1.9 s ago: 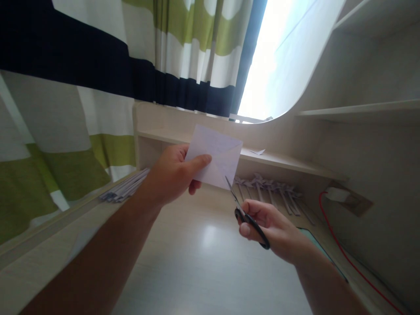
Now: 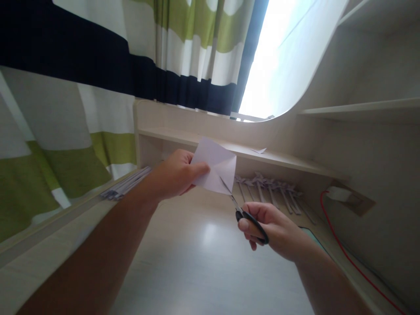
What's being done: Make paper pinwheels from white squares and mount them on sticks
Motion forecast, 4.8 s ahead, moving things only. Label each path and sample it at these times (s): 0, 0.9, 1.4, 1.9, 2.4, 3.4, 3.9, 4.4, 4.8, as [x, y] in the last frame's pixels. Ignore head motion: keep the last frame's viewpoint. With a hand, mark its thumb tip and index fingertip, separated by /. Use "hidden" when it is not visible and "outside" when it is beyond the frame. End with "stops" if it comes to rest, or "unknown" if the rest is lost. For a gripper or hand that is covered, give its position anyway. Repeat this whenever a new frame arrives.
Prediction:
creased white paper square: [214, 166] [218, 170] [218, 169] [214, 160] [233, 207] [217, 161] stops
black-handled scissors: [242, 214] [243, 212] [242, 210] [251, 217] [269, 190] [250, 199] [238, 209] stops
left hand: [208, 170]/[202, 181] [212, 174]/[206, 187] [212, 173]/[206, 186] [208, 168]/[205, 176] [224, 204]/[220, 209] [210, 158]/[201, 172] stops
right hand: [234, 229]/[246, 231] [234, 223]/[245, 228] [233, 223]/[246, 226] [245, 232]/[259, 226] [245, 203]/[253, 196] [242, 201]/[241, 215] [234, 218]/[232, 226] [234, 214]/[235, 225] [235, 214]/[235, 225]

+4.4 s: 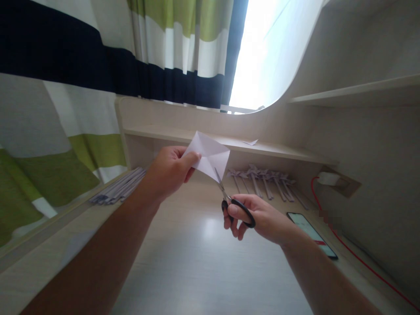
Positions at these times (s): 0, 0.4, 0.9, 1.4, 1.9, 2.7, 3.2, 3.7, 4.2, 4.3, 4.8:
creased white paper square: [207, 157] [207, 154] [208, 154] [206, 153] [207, 152] [208, 152] [206, 155] [205, 154] [214, 162] stops
left hand: [200, 154]/[191, 173] [199, 153]/[192, 171] [199, 155]/[191, 171] [201, 158]/[192, 171] [202, 157]/[194, 169] [204, 158]/[195, 171] [203, 159]/[192, 174] [200, 159]/[192, 173] [207, 166]/[196, 179] stops
right hand: [224, 208]/[227, 219] [225, 208]/[228, 218] [225, 206]/[230, 218] [223, 211]/[230, 217] [223, 211]/[230, 217] [225, 206]/[231, 217] [222, 209]/[233, 218] [224, 209]/[238, 217] stops

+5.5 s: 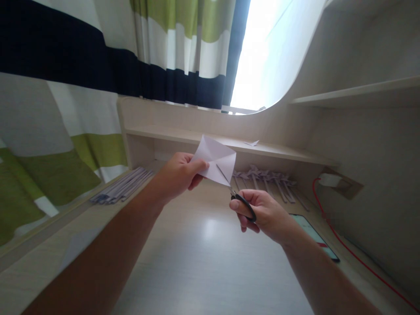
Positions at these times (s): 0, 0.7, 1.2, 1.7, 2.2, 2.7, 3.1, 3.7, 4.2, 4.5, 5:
creased white paper square: [215, 161] [214, 157] [225, 190] [236, 168] [234, 158] [252, 151] [230, 129] [207, 118] [211, 131] stops
black-handled scissors: [236, 196] [236, 194] [257, 265] [290, 199] [259, 156] [292, 164] [257, 205] [230, 181] [231, 185] stops
left hand: [209, 166]/[198, 180] [210, 164]/[199, 179] [219, 213]/[203, 226] [229, 170]/[225, 168] [230, 158]/[227, 167] [236, 152]/[233, 168] [213, 133]/[213, 155] [191, 125]/[193, 139] [204, 140]/[201, 153] [205, 142]/[200, 159] [208, 144]/[202, 162]
right hand: [227, 202]/[241, 214] [226, 204]/[239, 213] [238, 291]/[259, 281] [267, 208]/[274, 208] [243, 158]/[252, 162] [275, 168]/[271, 173] [243, 216]/[244, 215] [215, 195]/[220, 193] [219, 201]/[226, 197] stops

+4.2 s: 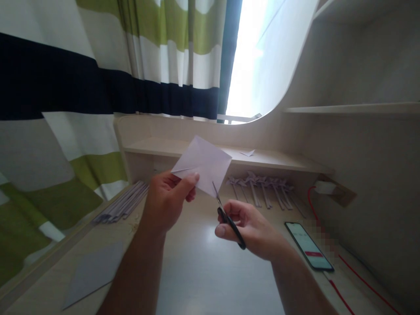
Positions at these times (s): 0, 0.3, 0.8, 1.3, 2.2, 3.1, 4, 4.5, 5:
creased white paper square: [203, 166] [202, 163] [204, 166] [201, 171] [200, 171] [208, 173] stops
left hand: [197, 175]/[194, 189] [198, 177]/[193, 194] [201, 180]/[196, 198] [199, 181]/[195, 199] [199, 181]/[194, 196] [206, 183]/[200, 198] stops
right hand: [212, 235]/[220, 226] [214, 235]/[221, 225] [214, 236]/[221, 228] [213, 233]/[222, 238] [211, 227]/[226, 233] [213, 221]/[224, 226] stops

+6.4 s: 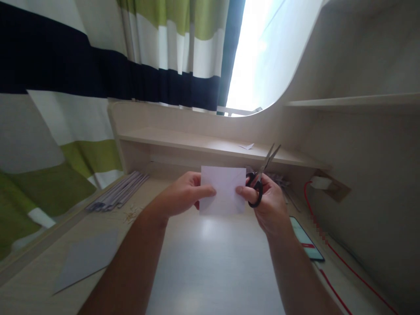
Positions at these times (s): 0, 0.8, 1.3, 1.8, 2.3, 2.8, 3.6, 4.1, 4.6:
creased white paper square: [223, 190] [194, 157] [193, 154] [197, 157] [199, 158] [198, 158] [207, 162] stops
black-handled scissors: [260, 176] [230, 202] [227, 202] [226, 204] [226, 203] [227, 201] [229, 199] stops
left hand: [218, 190]/[217, 197] [191, 159]/[185, 174] [188, 157]/[184, 171] [192, 159]/[188, 174] [194, 161]/[189, 175] [195, 161]/[189, 174] [203, 164]/[196, 178] stops
right hand: [235, 186]/[245, 183] [221, 210]/[224, 214] [219, 214]/[223, 218] [218, 215]/[223, 221] [217, 216]/[225, 220] [217, 215]/[230, 219] [218, 211]/[229, 214] [219, 208]/[230, 214] [218, 208]/[232, 213]

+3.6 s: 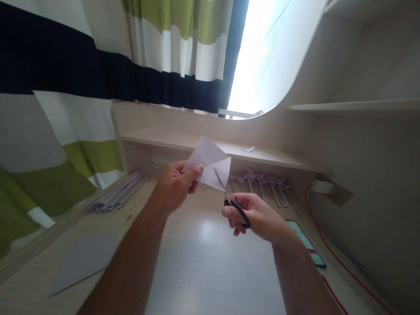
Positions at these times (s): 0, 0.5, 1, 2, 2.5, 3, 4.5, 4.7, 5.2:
creased white paper square: [209, 164] [210, 165] [210, 165] [210, 164] [197, 179] hidden [205, 252] stops
black-handled scissors: [230, 202] [231, 200] [231, 201] [229, 201] [227, 223] [221, 241] stops
left hand: [205, 166]/[198, 180] [207, 168]/[199, 182] [206, 167]/[198, 181] [204, 168]/[198, 179] [193, 182]/[193, 184] unknown
right hand: [219, 214]/[230, 218] [220, 211]/[231, 217] [219, 211]/[233, 216] [216, 210]/[232, 215] [216, 230]/[227, 229] [223, 243]/[224, 238] [222, 247]/[219, 233] [223, 263]/[211, 256] [218, 270]/[212, 273]

